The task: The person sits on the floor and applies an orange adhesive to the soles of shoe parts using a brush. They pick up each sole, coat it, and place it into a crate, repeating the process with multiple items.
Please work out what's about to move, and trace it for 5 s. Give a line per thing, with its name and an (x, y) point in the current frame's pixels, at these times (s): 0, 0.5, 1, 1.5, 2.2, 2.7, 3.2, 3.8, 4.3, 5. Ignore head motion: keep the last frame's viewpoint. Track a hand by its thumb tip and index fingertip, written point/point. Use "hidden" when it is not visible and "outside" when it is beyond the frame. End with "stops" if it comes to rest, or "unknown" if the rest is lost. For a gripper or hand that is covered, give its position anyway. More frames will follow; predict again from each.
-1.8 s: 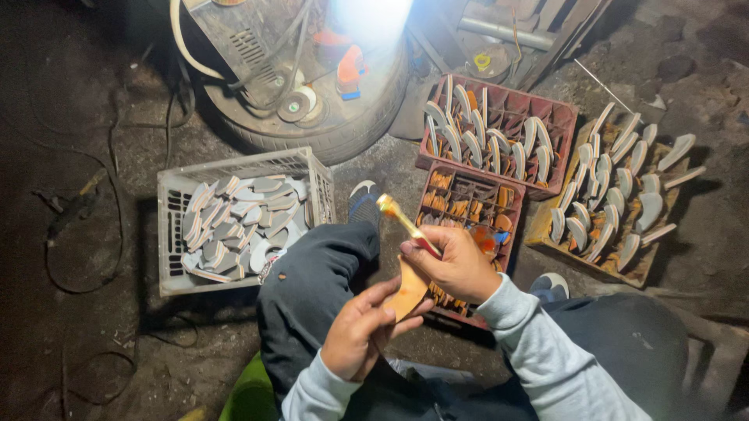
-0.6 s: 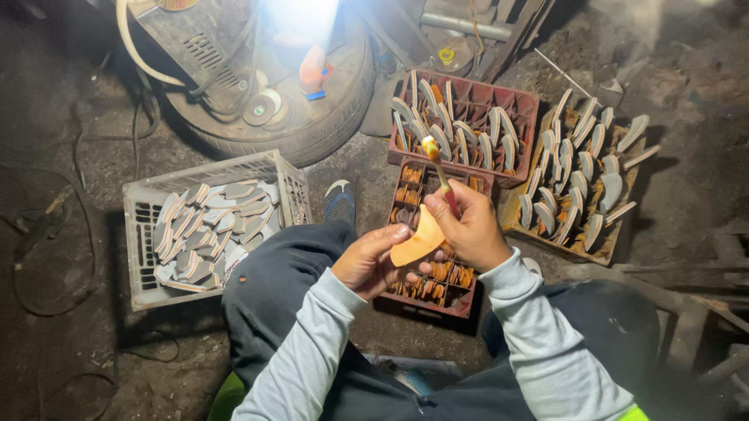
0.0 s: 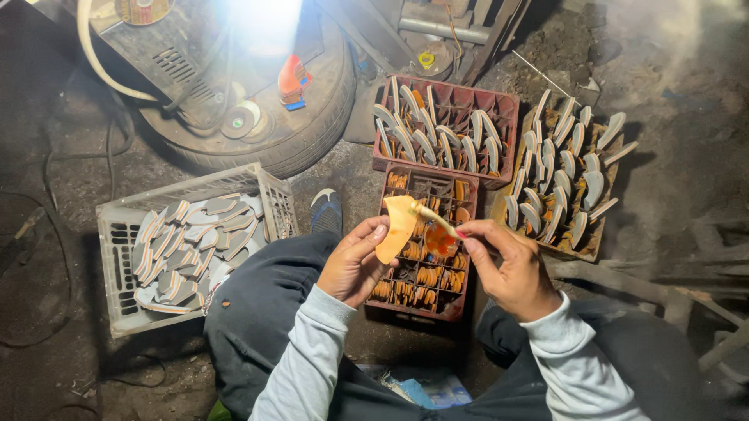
toothbrush with red and cream handle: (440, 221) (450, 219) (447, 247) (468, 217) (464, 229) (443, 240) (471, 205) (475, 228) (485, 225) (460, 222)
curved orange sole piece: (398, 227) (405, 236) (415, 248) (419, 251) (412, 243) (411, 237) (423, 250) (405, 241) (434, 275) (418, 242)
left hand: (378, 227)/(391, 220) (386, 238)/(403, 226) (397, 248)/(414, 236) (399, 251)/(416, 238) (393, 245)/(410, 232) (394, 240)/(410, 226) (406, 251)/(422, 236) (414, 258)/(409, 213) (409, 253)/(431, 268) (399, 245)/(421, 224)
right hand: (468, 241)/(463, 230) (478, 235)/(474, 225) (475, 254)/(469, 245) (494, 230)/(492, 220) (491, 240)/(487, 229) (468, 246)/(464, 239) (493, 225)/(491, 212) (455, 261)/(443, 270) (478, 259)/(474, 265) (481, 233)/(479, 226)

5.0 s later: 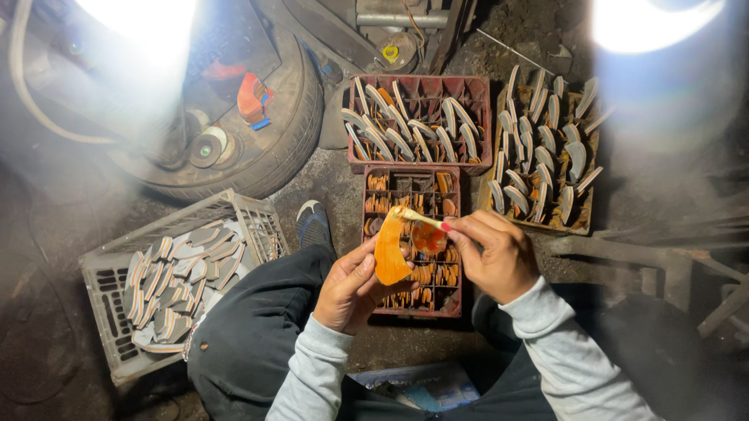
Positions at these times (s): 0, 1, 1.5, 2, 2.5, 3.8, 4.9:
toothbrush with red and cream handle: (429, 221) (469, 187) (521, 127) (521, 153) (527, 155) (467, 197) (436, 209)
curved orange sole piece: (390, 248) (395, 250) (395, 125) hidden hidden hidden hidden
cup of orange adhesive: (428, 239) (428, 239) (428, 239) (428, 239) (428, 239) (409, 235) (409, 206)
left hand: (369, 255)/(393, 228) (379, 258)/(393, 229) (389, 135)/(393, 122) (403, 126)/(402, 117) (397, 117)/(392, 113) (389, 236)/(385, 235) (392, 204)/(387, 207)
right hand: (453, 230)/(450, 223) (490, 204)/(488, 194) (539, 161)/(535, 150) (548, 192)/(546, 179) (557, 194)/(554, 181) (488, 215)/(481, 206) (455, 229)/(449, 215)

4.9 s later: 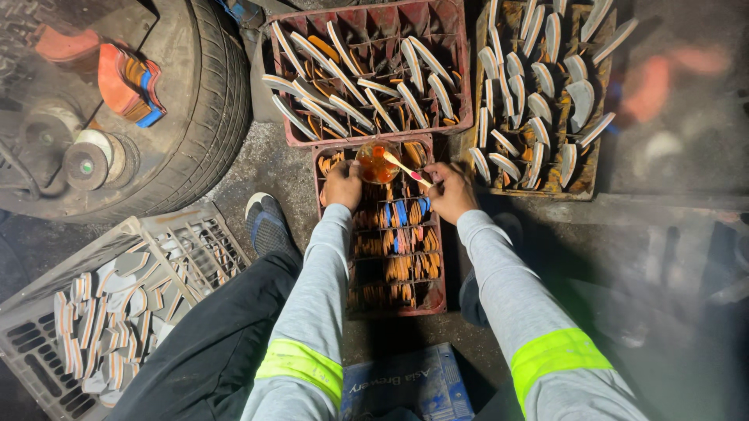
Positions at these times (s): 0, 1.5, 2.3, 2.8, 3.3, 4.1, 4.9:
toothbrush with red and cream handle: (408, 171) (421, 191) stops
left hand: (357, 161)/(352, 163) (365, 369)/(348, 336) (366, 359)/(351, 337) (358, 350)/(347, 327) (397, 408)/(393, 387) (350, 223)/(342, 221) (390, 229)/(387, 243)
right hand: (435, 187)/(426, 171) (397, 229)/(398, 222) (392, 229)/(400, 219) (393, 220)/(397, 220) (394, 220)/(409, 213) (397, 225)/(410, 224) (393, 243)/(405, 244)

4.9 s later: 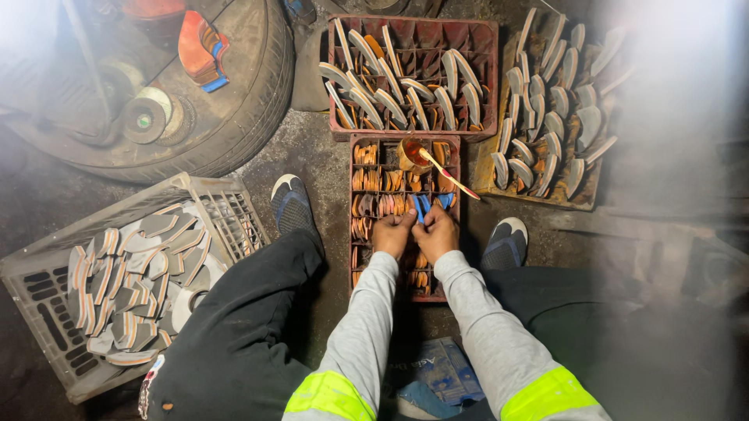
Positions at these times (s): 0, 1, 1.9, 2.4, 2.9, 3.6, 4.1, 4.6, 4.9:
bunch of blue sole pieces: (421, 207) (541, 239) (582, 357) (482, 325) (480, 331) (366, 189) (351, 198) (359, 201) (361, 196)
reddish-brown sole piece: hidden (447, 229) (489, 329) (465, 271) (473, 289) hidden hidden hidden hidden
left hand: (413, 215)/(408, 227) (447, 256)/(440, 237) (472, 345)/(480, 305) (457, 334)/(458, 306) (467, 346)/(452, 326) (360, 195)/(355, 193) (341, 202)/(338, 199) (351, 209)/(344, 207) (359, 204)/(351, 206)
right hand: (417, 225)/(428, 226) (544, 257)/(557, 259) (575, 391)/(598, 396) (485, 374)/(493, 368) (479, 392)/(490, 389) (466, 253)/(464, 223) (469, 238)/(470, 210) stops

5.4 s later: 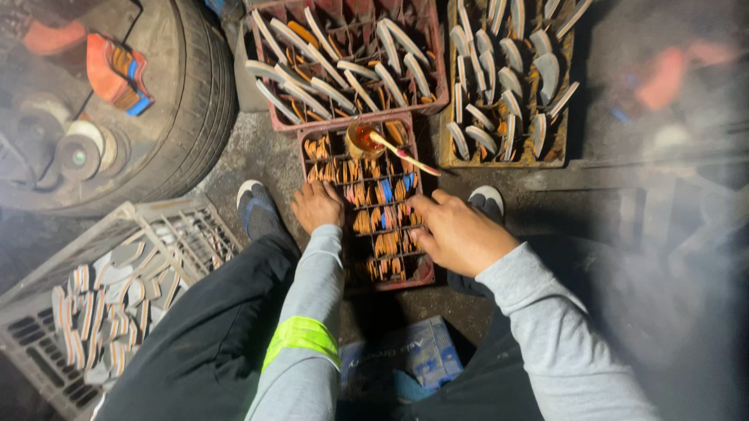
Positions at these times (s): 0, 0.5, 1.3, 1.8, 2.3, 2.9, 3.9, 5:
toothbrush with red and cream handle: (404, 154) (404, 154) (404, 154) (404, 154) (404, 154) (404, 154) (404, 154) (387, 163)
left hand: (326, 181)/(319, 186) (340, 200)/(323, 191) (334, 207)/(321, 187) (363, 201)/(365, 195) (368, 203)/(366, 202) (367, 196)/(363, 199) (301, 217)/(292, 223) (307, 212)/(294, 212)
right hand: (414, 235)/(415, 207) (415, 231)/(417, 202) (421, 225)/(425, 194) (422, 225)/(424, 193) (421, 225)/(426, 195) (421, 223)/(426, 195) (416, 224)/(422, 198) (393, 201)/(397, 194)

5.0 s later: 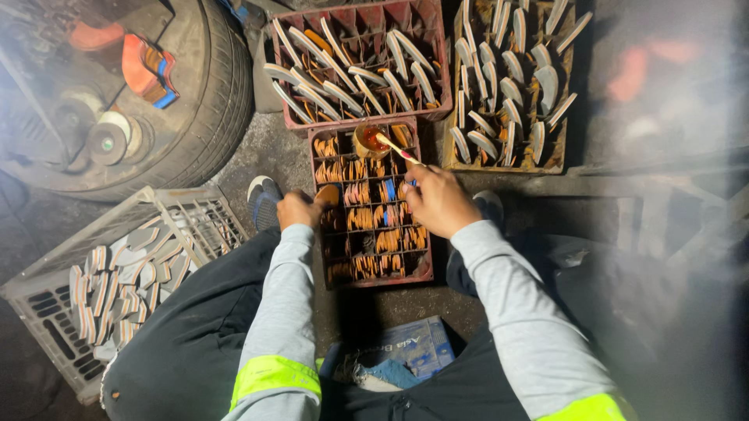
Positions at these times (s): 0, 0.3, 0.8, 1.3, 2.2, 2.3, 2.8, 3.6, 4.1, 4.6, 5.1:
left hand: (322, 197)/(309, 197) (334, 197)/(320, 195) (345, 191)/(337, 186) (344, 192)/(337, 187) (319, 176)/(311, 169) (320, 177)/(310, 167) (345, 196)/(342, 184) (387, 192)/(377, 185) (383, 187)/(376, 184) (374, 184)/(368, 190) (388, 181)/(373, 187)
right hand: (407, 184)/(411, 179) (401, 230)/(404, 223) (402, 236)/(404, 236) (398, 233)/(401, 233) (412, 239)/(412, 229) (415, 239)/(416, 229) (409, 239)/(410, 229) (384, 262)/(390, 254) stops

